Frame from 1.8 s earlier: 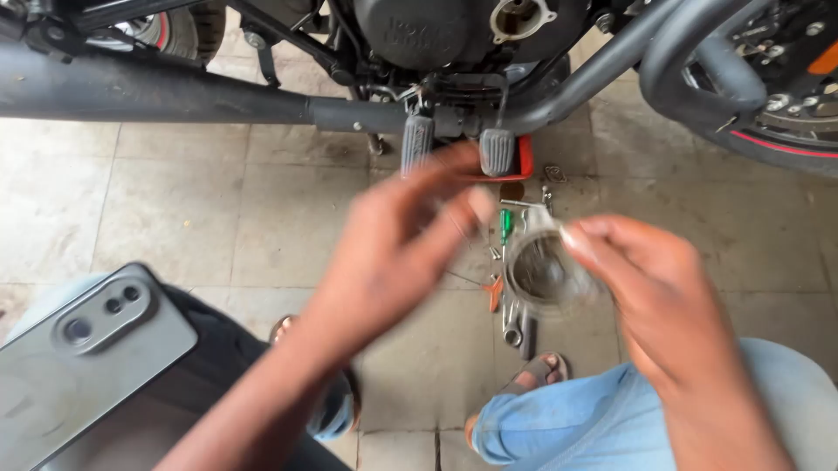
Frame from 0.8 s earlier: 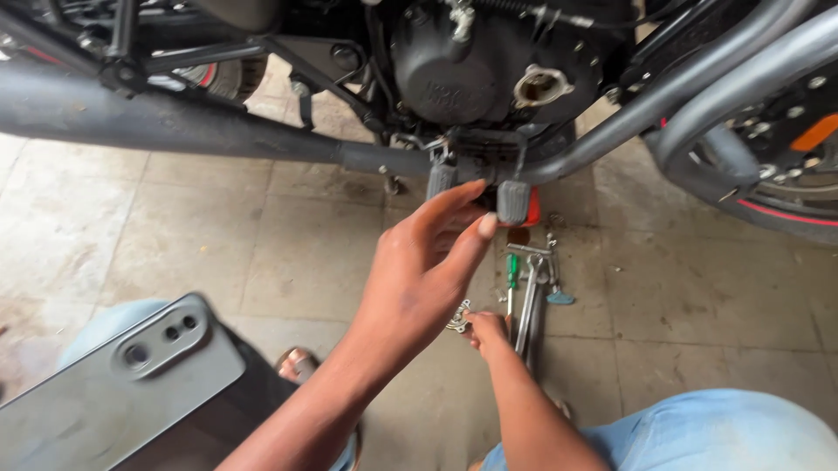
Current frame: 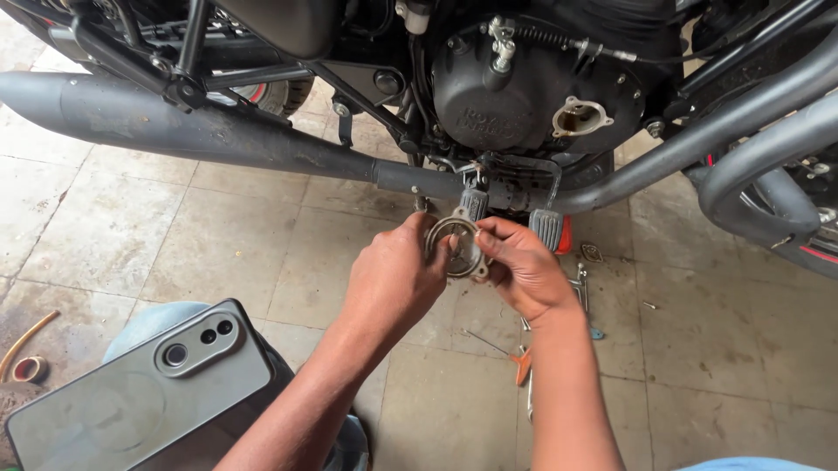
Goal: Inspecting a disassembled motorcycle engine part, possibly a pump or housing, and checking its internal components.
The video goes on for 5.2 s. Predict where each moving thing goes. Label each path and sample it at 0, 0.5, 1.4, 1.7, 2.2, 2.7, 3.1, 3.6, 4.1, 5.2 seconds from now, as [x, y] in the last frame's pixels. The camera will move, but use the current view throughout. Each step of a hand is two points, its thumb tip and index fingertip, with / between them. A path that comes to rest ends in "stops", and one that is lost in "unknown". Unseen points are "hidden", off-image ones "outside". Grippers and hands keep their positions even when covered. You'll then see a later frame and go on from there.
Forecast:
round metal oil filter cover: [457, 247] [469, 228] [466, 224] [474, 231] [476, 237] [475, 233] [473, 228] [475, 229] [492, 225] [496, 247]
left hand: [449, 246]/[431, 235] [460, 218]/[466, 207] [454, 220]/[454, 206] [462, 227]/[465, 209] [466, 233]/[466, 205] [467, 225]/[464, 194] [461, 217]/[462, 196] [460, 220]/[462, 189] [469, 223]/[474, 207] [475, 244]/[479, 211]
right hand: [483, 235]/[468, 233] [522, 212]/[498, 206] [507, 215]/[499, 201] [505, 215]/[494, 193] [505, 221]/[499, 200] [513, 221]/[500, 204] [522, 217]/[505, 197] [520, 222]/[505, 195] [538, 206]/[520, 170] [532, 219]/[527, 202]

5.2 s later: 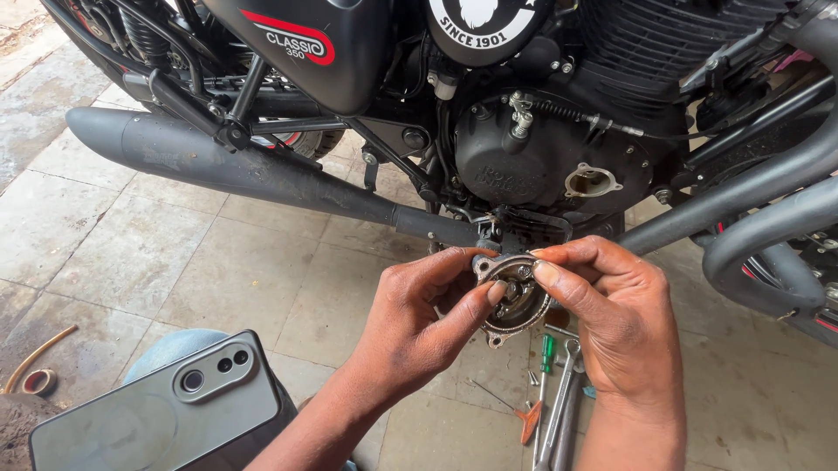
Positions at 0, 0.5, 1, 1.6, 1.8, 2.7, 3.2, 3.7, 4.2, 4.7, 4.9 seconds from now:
round metal oil filter cover: [513, 296] [513, 292] [507, 290] [500, 289] [500, 295] [507, 309] [508, 308] [499, 296] [481, 261] [504, 271] [510, 271]
left hand: [496, 292]/[500, 262] [473, 259]/[510, 257] [464, 253]/[511, 257] [471, 256]/[504, 254] [473, 262]/[504, 257] [485, 270]/[517, 263] [480, 264]/[513, 267] [483, 261]/[501, 263] [440, 231]/[476, 234] [454, 240]/[494, 233] [466, 249]/[501, 234]
right hand: [547, 273]/[543, 257] [550, 270]/[545, 239] [538, 264]/[551, 235] [518, 268]/[521, 243] [514, 274]/[516, 250] [517, 280]/[527, 253] [514, 266]/[525, 254] [502, 269]/[518, 258] [521, 299]/[533, 284] [631, 260]/[634, 234] [588, 279]/[577, 254]

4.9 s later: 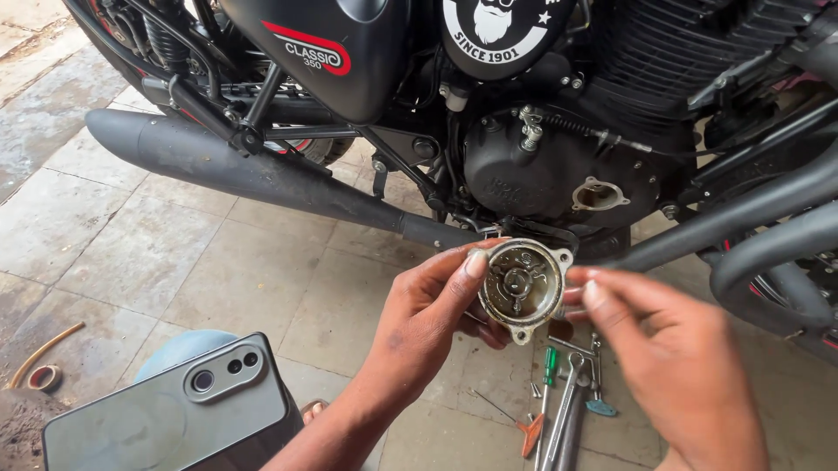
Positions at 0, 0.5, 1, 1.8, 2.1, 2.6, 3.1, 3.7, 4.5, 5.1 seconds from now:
round metal oil filter cover: [520, 283] [558, 291] [562, 295] [562, 302] [561, 301] [556, 303] [544, 306] [537, 301] [475, 245] [520, 277]
left hand: [478, 260]/[511, 247] [518, 300]/[531, 264] [520, 309]/[534, 271] [526, 316]/[540, 272] [524, 317]/[535, 274] [532, 327]/[534, 289] [515, 306]/[515, 297] [506, 301]/[508, 287] [439, 241]/[449, 238] [485, 278]/[490, 260]
right hand: [595, 293]/[585, 268] [551, 285]/[574, 230] [558, 281]/[580, 236] [581, 278]/[589, 235] [586, 275]/[589, 226] [591, 285]/[580, 220] [558, 286]/[548, 246] [561, 282]/[552, 236] [560, 286]/[561, 255] [576, 280]/[564, 252]

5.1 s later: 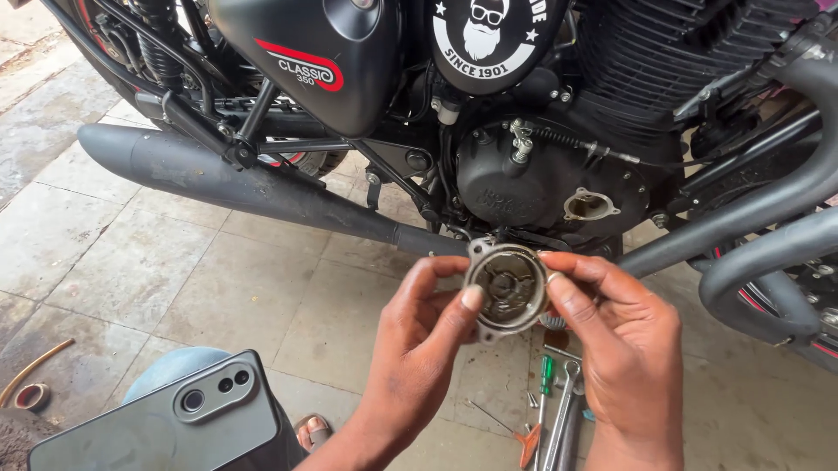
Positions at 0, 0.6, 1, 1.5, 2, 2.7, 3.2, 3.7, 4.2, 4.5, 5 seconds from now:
round metal oil filter cover: [504, 287] [525, 304] [535, 309] [538, 310] [539, 311] [539, 307] [537, 307] [526, 312] [490, 263] [488, 264] [472, 262]
left hand: [469, 288]/[475, 270] [487, 299]/[518, 293] [498, 315]/[526, 285] [502, 326]/[526, 283] [512, 334]/[530, 286] [511, 336]/[522, 282] [513, 333]/[529, 280] [499, 313]/[517, 300] [459, 272]/[487, 251] [461, 268]/[481, 243] [450, 267]/[465, 239]
right hand: [559, 288]/[548, 260] [521, 297]/[537, 239] [520, 298]/[543, 248] [525, 297]/[547, 247] [549, 290]/[552, 244] [545, 295]/[552, 235] [563, 290]/[562, 221] [555, 296]/[545, 220] [539, 293]/[528, 248] [526, 289]/[520, 249] [511, 283]/[504, 257]

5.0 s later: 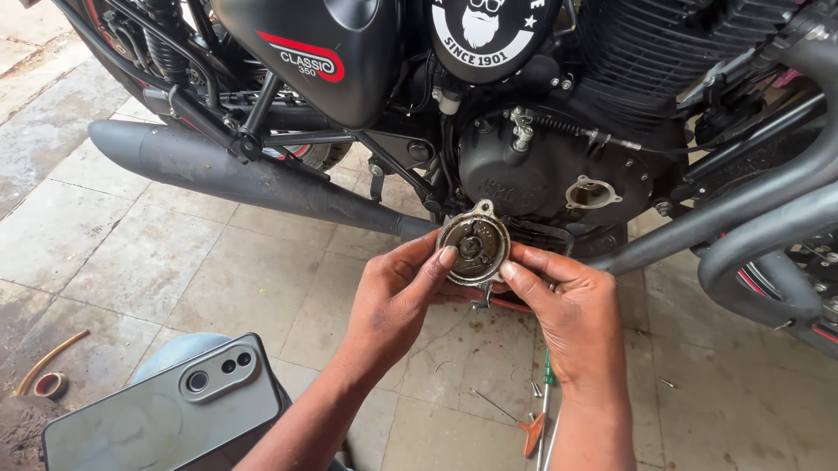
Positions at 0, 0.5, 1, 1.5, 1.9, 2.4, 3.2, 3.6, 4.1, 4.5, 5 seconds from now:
round metal oil filter cover: [473, 247] [473, 248] [474, 246] [477, 246] [483, 245] [444, 232] [440, 222] [474, 254] [454, 248] [457, 250] [464, 256]
thin black rubber O-ring: hidden hidden hidden hidden hidden [458, 244] [469, 265] [492, 253] [554, 334] [493, 395] [512, 360]
left hand: [451, 251]/[466, 225] [451, 255]/[461, 223] [450, 254]/[458, 221] [461, 262]/[466, 230] [471, 274]/[469, 232] [428, 251]/[428, 216] [412, 238]/[441, 225] [445, 251]/[456, 226] [438, 256]/[444, 233] [438, 254]/[448, 231] [441, 256]/[453, 240]
right hand: [512, 267]/[505, 243] [509, 270]/[505, 245] [507, 269]/[507, 243] [492, 253]/[506, 240] [500, 249]/[501, 252] [470, 282]/[478, 280] [498, 293]/[506, 292] [536, 262]/[536, 262] [551, 314]/[555, 312] [491, 394]/[492, 389] [516, 368]/[520, 373]

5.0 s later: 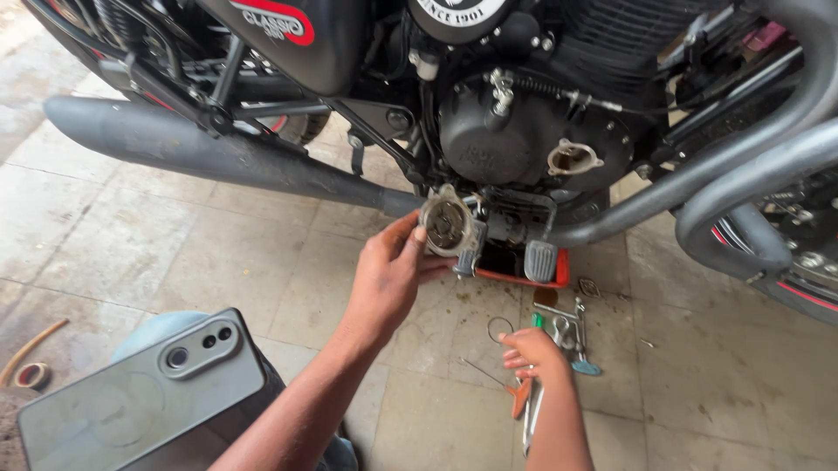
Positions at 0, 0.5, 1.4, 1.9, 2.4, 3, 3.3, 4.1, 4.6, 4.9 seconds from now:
round metal oil filter cover: [446, 224] [462, 235] [472, 266] [464, 253] [459, 248] [456, 244] [454, 243] [449, 239] stops
left hand: [423, 224]/[435, 208] [427, 229]/[448, 221] [448, 241]/[464, 239] [440, 240]/[449, 224] [434, 235]/[445, 217] [429, 233]/[437, 211] [430, 231]/[438, 210] [424, 228]/[431, 207] stops
right hand: [505, 338]/[509, 343] [513, 267]/[497, 267] [518, 241]/[498, 223] [504, 242]/[483, 219] [504, 242]/[481, 212] [505, 239]/[472, 219] [496, 232]/[472, 213] [491, 227]/[480, 214] [509, 215]/[501, 222] [494, 229]/[484, 216]

